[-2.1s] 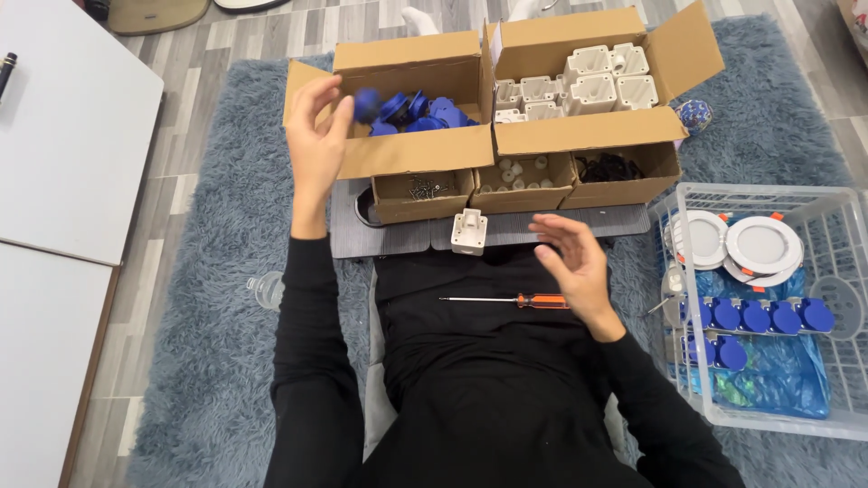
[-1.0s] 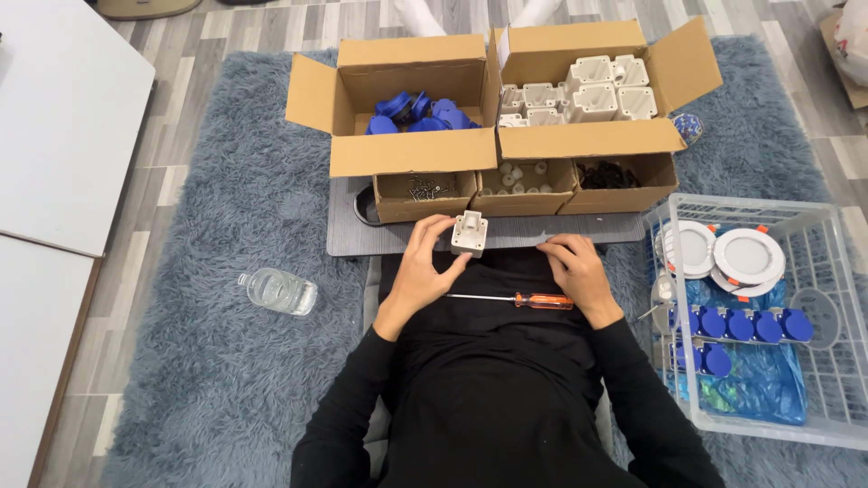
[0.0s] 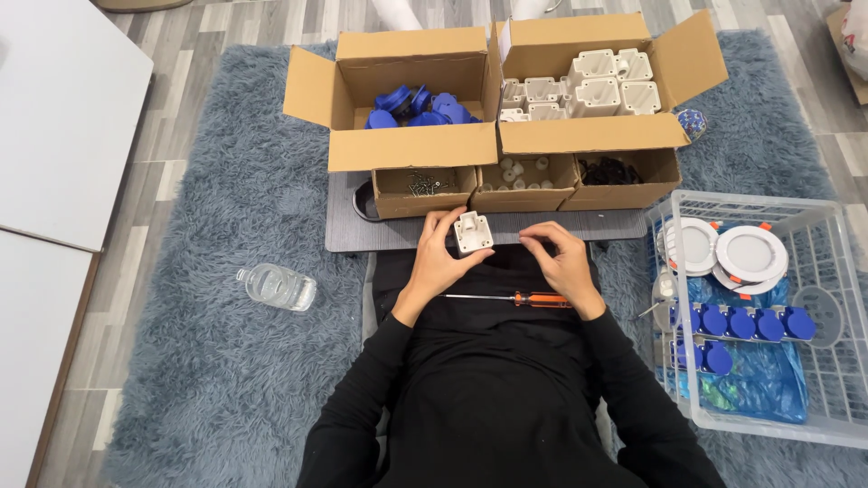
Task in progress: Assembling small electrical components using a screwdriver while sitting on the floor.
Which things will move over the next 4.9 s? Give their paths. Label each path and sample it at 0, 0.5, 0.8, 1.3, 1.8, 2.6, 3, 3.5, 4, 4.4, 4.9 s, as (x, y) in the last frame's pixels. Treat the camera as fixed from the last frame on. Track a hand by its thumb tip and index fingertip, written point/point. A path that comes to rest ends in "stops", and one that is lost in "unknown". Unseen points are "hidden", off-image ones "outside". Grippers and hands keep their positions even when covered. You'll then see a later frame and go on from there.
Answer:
small metal blade: (518, 237) (513, 236) (513, 234) (512, 229) (494, 225) hidden hidden hidden hidden hidden hidden
right hand: (523, 238)/(520, 234) (518, 235)/(514, 226) (520, 232)/(518, 222) (520, 229)/(518, 220) (500, 222)/(497, 216) (465, 225)/(459, 221) (464, 224)/(457, 221) (465, 225)/(460, 222) stops

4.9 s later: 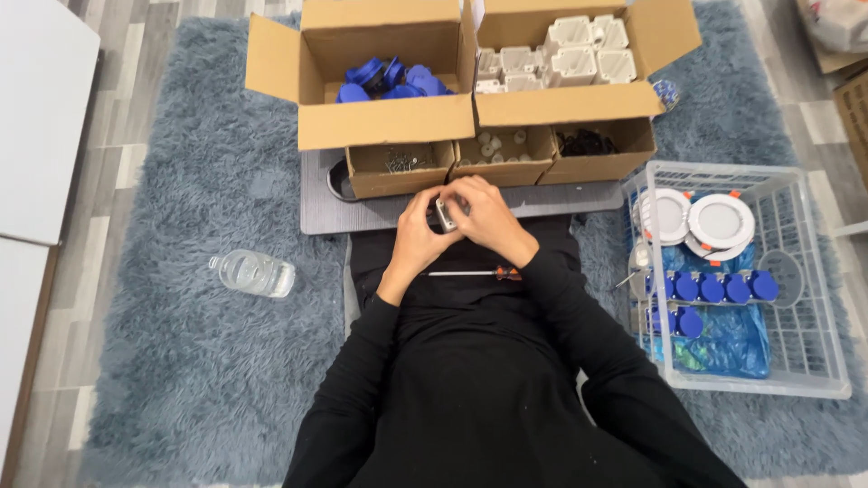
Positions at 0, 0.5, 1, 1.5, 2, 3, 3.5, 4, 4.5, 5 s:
right hand: (449, 203)/(443, 200) (449, 201)/(445, 198) (449, 201)/(445, 200) (449, 201)/(444, 199) (448, 202)/(444, 199) (458, 213)/(454, 210) (473, 204)/(469, 193) (457, 202)/(452, 200) stops

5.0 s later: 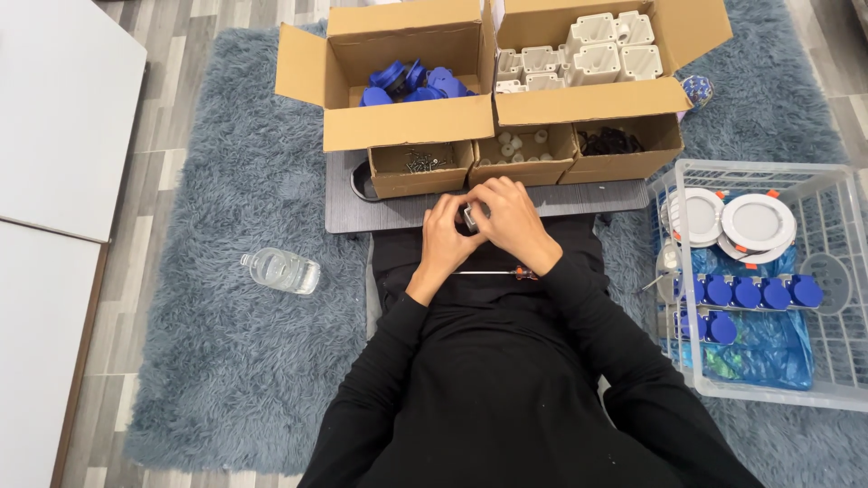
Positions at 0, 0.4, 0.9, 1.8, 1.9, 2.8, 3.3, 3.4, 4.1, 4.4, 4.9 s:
white plastic socket housing: (471, 217) (471, 217) (471, 216) (472, 216) (472, 216) (473, 216) (472, 215) (472, 215) (472, 217) (477, 210) (485, 207)
small metal blade: hidden hidden hidden hidden hidden hidden hidden hidden hidden (480, 196) (514, 209)
right hand: (474, 204)/(472, 205) (475, 202)/(474, 203) (476, 201)/(474, 203) (477, 201)/(473, 204) (478, 200)/(475, 202) (479, 202)/(474, 202) (478, 200)/(472, 200) (479, 200)/(473, 200) (479, 201)/(473, 200) (489, 204)/(482, 200) (520, 209)/(521, 195)

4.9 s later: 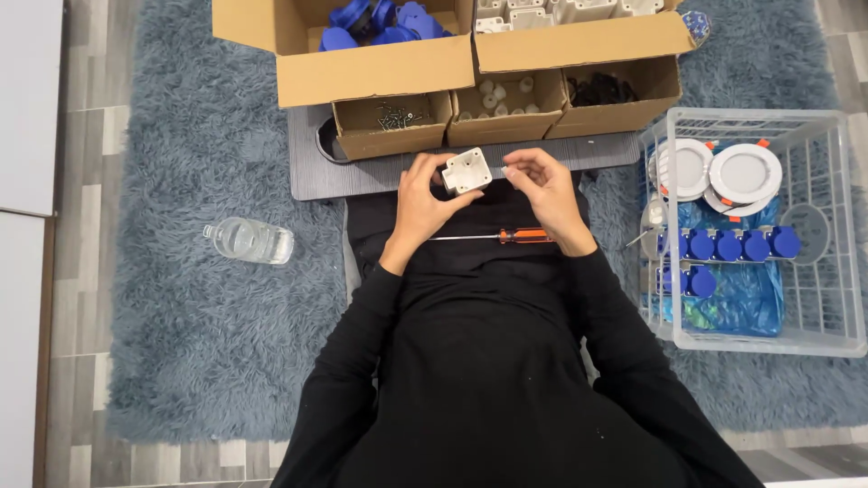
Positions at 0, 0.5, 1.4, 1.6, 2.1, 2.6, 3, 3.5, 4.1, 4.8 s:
white plastic socket housing: (467, 171) (463, 188) (460, 176) (459, 175) (460, 177) (460, 178) (454, 180) (457, 196) (469, 200) (462, 198)
left hand: (479, 197)/(457, 158) (480, 211)/(471, 161) (472, 203)/(461, 156) (471, 203)/(459, 155) (473, 205)/(464, 158) (473, 205)/(465, 159) (467, 201)/(454, 150) (454, 188)/(452, 168) (457, 209)/(448, 161) (449, 204)/(455, 172)
right hand: (504, 172)/(504, 157) (502, 174)/(501, 163) (477, 184)/(473, 185) (476, 186)/(471, 187) (466, 188)/(464, 187) (467, 190)/(466, 190) (500, 168)/(494, 164) (498, 168)/(496, 163) (470, 231)/(468, 182) (473, 220)/(465, 175)

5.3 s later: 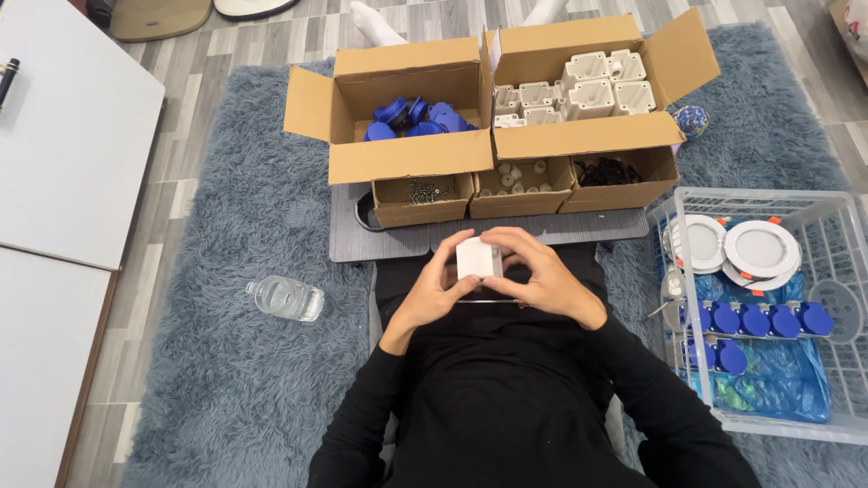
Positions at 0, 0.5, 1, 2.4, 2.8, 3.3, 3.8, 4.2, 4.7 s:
white plastic socket housing: (477, 259) (475, 261) (477, 260) (477, 257) (478, 259) (513, 186) (547, 78) stops
left hand: (479, 280)/(473, 231) (473, 273)/(474, 234) (481, 285)/(469, 232) (481, 282)/(465, 231) (486, 284)/(467, 230) (488, 280)/(468, 231) (480, 278)/(470, 248) (457, 266)/(447, 236) (421, 248)/(400, 216)
right hand: (487, 282)/(481, 238) (488, 284)/(482, 241) (489, 279)/(486, 233) (487, 284)/(485, 224) (490, 271)/(483, 237) (524, 193)/(531, 165) (541, 78)/(569, 49) (700, 42)/(716, 52) (698, 187)/(726, 199)

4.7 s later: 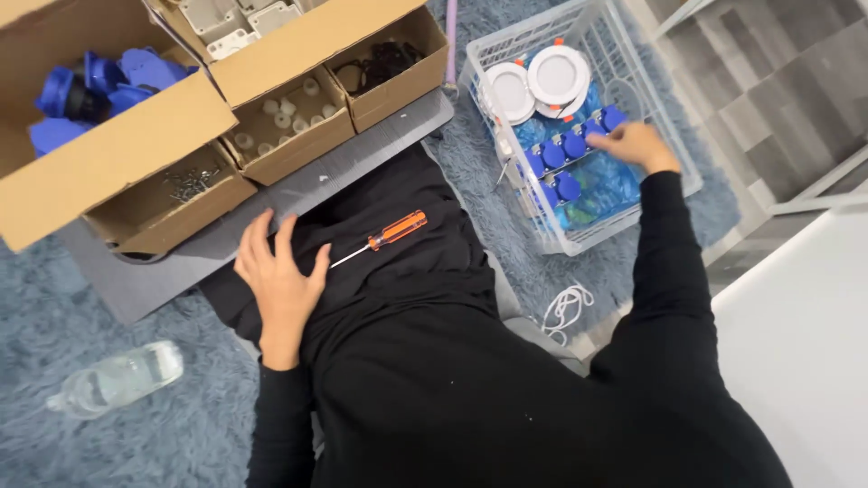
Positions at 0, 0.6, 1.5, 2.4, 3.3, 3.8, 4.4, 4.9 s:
assembled white socket with blue cap: (567, 187) (651, 279) (398, 250) (376, 231) stops
left hand: (328, 246)/(295, 218) (403, 270)/(385, 234) (407, 272)/(378, 223) (384, 249)/(361, 217) (369, 232)/(368, 218) (380, 232)/(360, 226) (375, 229)/(355, 228) (368, 233)/(359, 223)
right hand: (588, 140)/(614, 147) (654, 262)/(651, 266) (400, 236)/(384, 229) (421, 251)/(416, 217) (423, 241)/(420, 209) (375, 253)/(375, 212) stops

